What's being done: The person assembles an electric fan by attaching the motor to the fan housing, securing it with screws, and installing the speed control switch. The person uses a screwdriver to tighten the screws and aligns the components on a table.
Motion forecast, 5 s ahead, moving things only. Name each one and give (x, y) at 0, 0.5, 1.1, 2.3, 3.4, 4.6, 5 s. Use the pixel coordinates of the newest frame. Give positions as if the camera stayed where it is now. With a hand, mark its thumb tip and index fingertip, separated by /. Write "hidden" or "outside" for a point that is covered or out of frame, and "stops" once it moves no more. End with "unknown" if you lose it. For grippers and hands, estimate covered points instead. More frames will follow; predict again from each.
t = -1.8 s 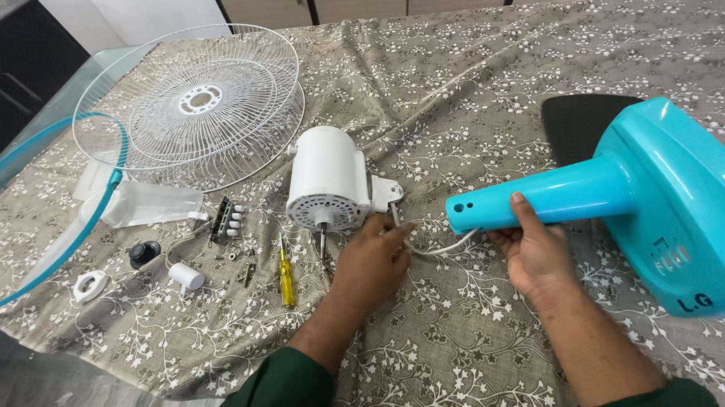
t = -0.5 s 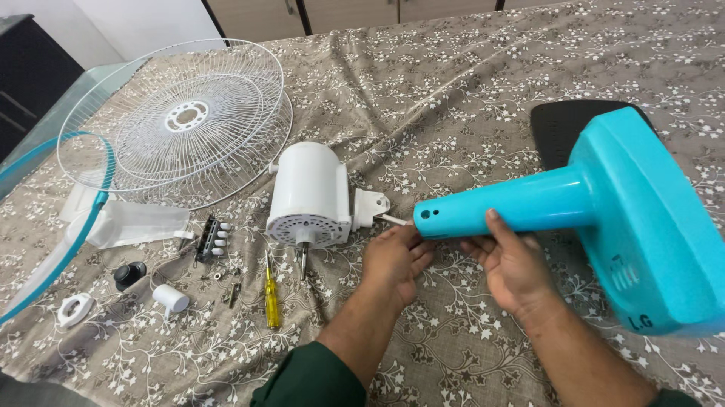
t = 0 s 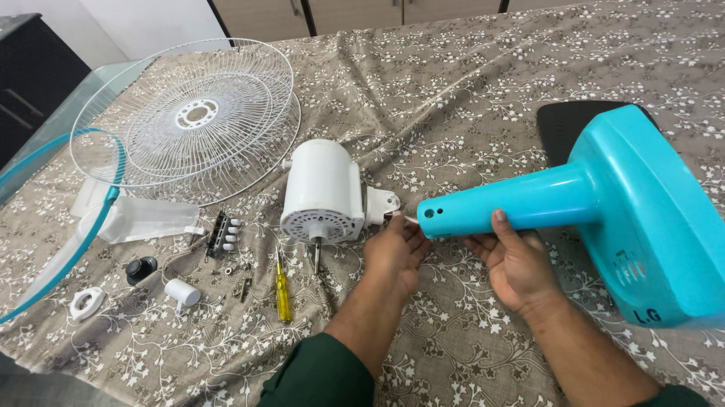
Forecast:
turquoise fan stand housing: (591, 201) (567, 207) (565, 203) (570, 200) (557, 202) stops
white fan motor: (324, 193) (324, 193) (324, 190) (345, 202) (340, 211) stops
metal bolt: (245, 289) (245, 289) (245, 289) (245, 289) (245, 289) (274, 303) (319, 267)
left hand: (397, 216)/(410, 220) (399, 231)/(392, 225) (345, 207)/(281, 165) (361, 214)/(303, 192) (162, 293)/(146, 287) (202, 312)/(171, 288) (219, 289)/(210, 274)
right hand: (498, 213)/(485, 206) (477, 207)/(472, 206) (486, 207)/(468, 204) (481, 205)/(459, 201) (261, 312)/(257, 289) (276, 306)/(281, 304) (275, 335)/(278, 328)

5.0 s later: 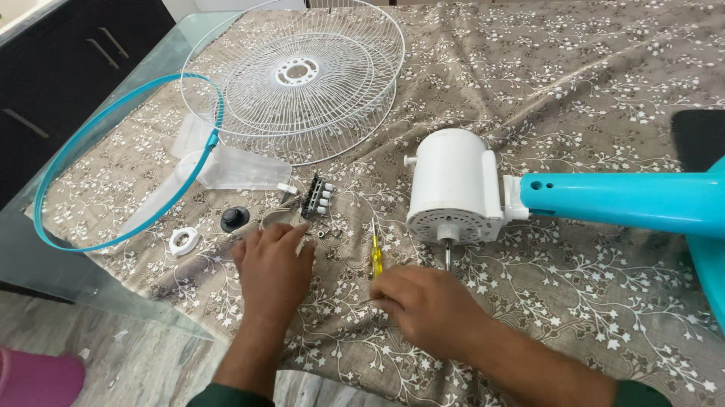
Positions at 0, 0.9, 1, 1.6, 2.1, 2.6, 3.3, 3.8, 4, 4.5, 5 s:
turquoise fan stand housing: (657, 206) (657, 206) (657, 206) outside outside outside stops
yellow screwdriver: (376, 252) (376, 252) (376, 252) (376, 252) (376, 252) (376, 252) (376, 252) (376, 252) (376, 252) (375, 253) (400, 264)
metal bolt: (422, 242) (554, 177) hidden hidden hidden (532, 180) stops
left hand: (310, 246)/(303, 229) (407, 272)/(406, 275) (450, 298)/(448, 299) (523, 282)/(525, 274) (521, 279)/(524, 270) (513, 262)/(518, 252) (521, 212)/(510, 201) (528, 223)/(525, 215) (532, 222)/(521, 213) (539, 227)/(528, 212) (539, 225)/(523, 205)
right hand: (376, 301)/(377, 295) (554, 183)/(562, 166) (538, 186)/(549, 175) (550, 202)/(534, 189) (543, 215)/(536, 188) (521, 268)/(522, 254) (571, 270)/(574, 264) (537, 277)/(544, 262) (452, 305)/(457, 290) (391, 304)/(373, 280) (389, 310)/(385, 302)

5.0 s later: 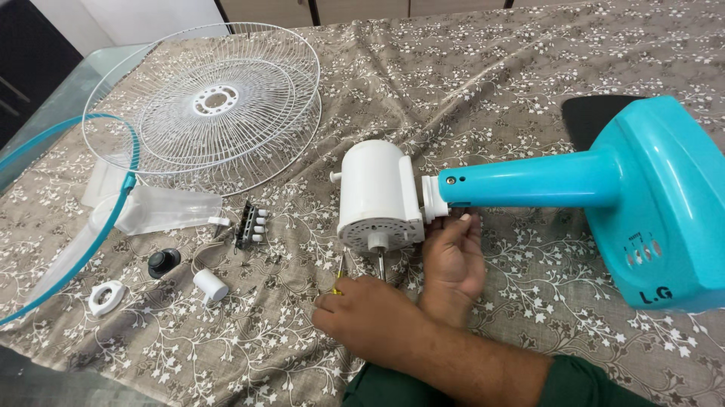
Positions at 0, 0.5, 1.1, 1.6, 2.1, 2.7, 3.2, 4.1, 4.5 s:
yellow screwdriver: (339, 280) (426, 231) (493, 148) (485, 144) (475, 141) (476, 136) (467, 141) (459, 147) (457, 153)
left hand: (464, 219)/(449, 202) (438, 225)/(457, 213) (455, 214)/(451, 199) stops
right hand: (335, 329)/(331, 322) (425, 244)/(435, 217) (497, 150)/(519, 121) (482, 143)/(496, 106) (468, 138)/(481, 103) (467, 133)/(486, 97) (442, 148)/(450, 113) (462, 135)/(446, 113) (446, 147)/(445, 124)

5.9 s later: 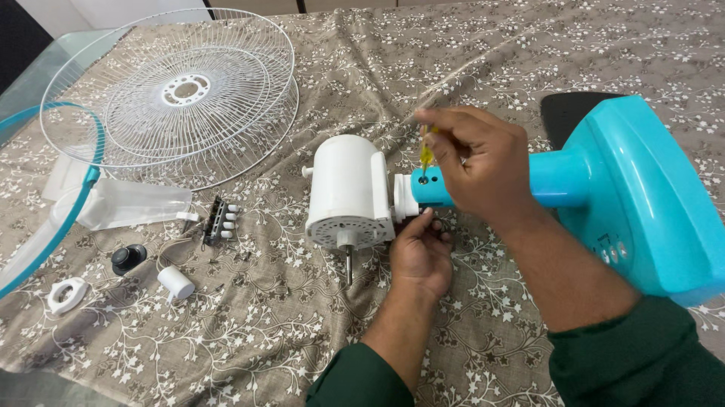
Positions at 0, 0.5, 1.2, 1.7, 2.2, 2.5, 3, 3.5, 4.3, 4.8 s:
yellow screwdriver: (426, 149) (440, 145) (445, 145) (431, 148) (455, 149) (440, 145) (429, 151) (430, 150) (431, 150) (427, 138)
right hand: (427, 136)/(421, 115) (419, 151)/(430, 116) (428, 138)/(440, 106) (424, 140)/(431, 119) (430, 135)/(449, 102) (423, 145)/(430, 112) (416, 144)/(422, 122) (403, 198)/(412, 185) (424, 152)/(433, 124) (401, 147)/(416, 114)

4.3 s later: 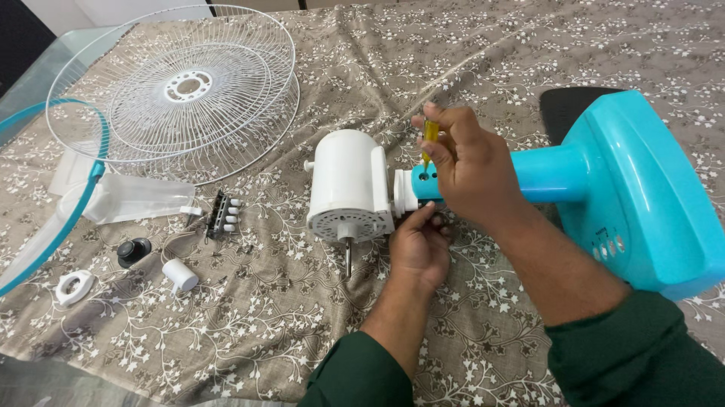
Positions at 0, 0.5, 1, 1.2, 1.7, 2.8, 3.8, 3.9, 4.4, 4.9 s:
yellow screwdriver: (429, 140) (427, 130) (432, 132) (429, 136) (435, 132) (440, 134) (481, 233) (477, 239) (495, 228) (438, 264)
left hand: (430, 205)/(428, 205) (431, 206)/(426, 203) (431, 205)/(429, 204) (431, 205)/(428, 203) (430, 206)/(427, 205) (433, 204)/(435, 199) (433, 201)/(437, 198) (434, 203)/(443, 201) (482, 228)/(477, 219) (416, 293)/(423, 271)
right hand: (422, 142)/(431, 115) (400, 138)/(414, 105) (421, 141)/(424, 100) (417, 144)/(422, 105) (411, 141)/(439, 101) (416, 147)/(447, 104) (473, 232)/(490, 202) (476, 231)/(485, 203) (490, 225)/(505, 208) (475, 241)/(464, 227)

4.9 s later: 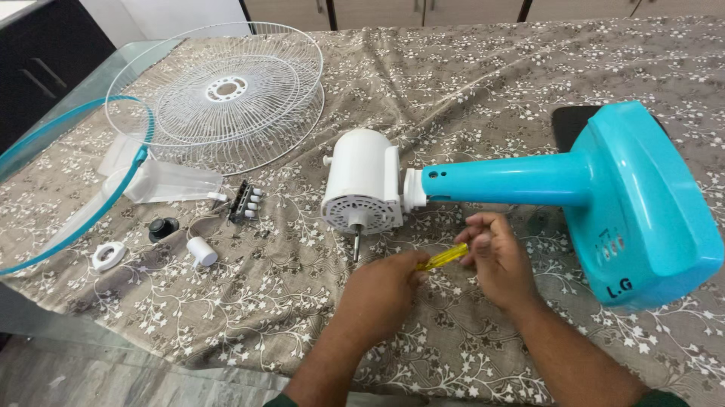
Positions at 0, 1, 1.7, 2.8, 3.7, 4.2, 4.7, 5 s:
yellow screwdriver: (442, 259) (299, 239) (299, 239) (299, 239) (299, 239) (294, 238) (331, 223) (476, 225)
small white plastic knob: (217, 196) (217, 196) (219, 197) (418, 201) (288, 238) (269, 228) stops
left hand: (417, 277)/(425, 259) (261, 260)/(248, 244) (223, 210)/(224, 203) (400, 226)/(408, 213) (305, 252)/(295, 250) (286, 260)/(278, 252) (307, 238)/(306, 239) (445, 249)/(439, 239)
right hand: (476, 236)/(469, 225) (434, 272)/(449, 264) (326, 314)/(332, 308) (424, 211)/(426, 200) (383, 271)/(387, 256) (383, 281)/(387, 267) (392, 264)/(393, 216) (484, 204)/(489, 212)

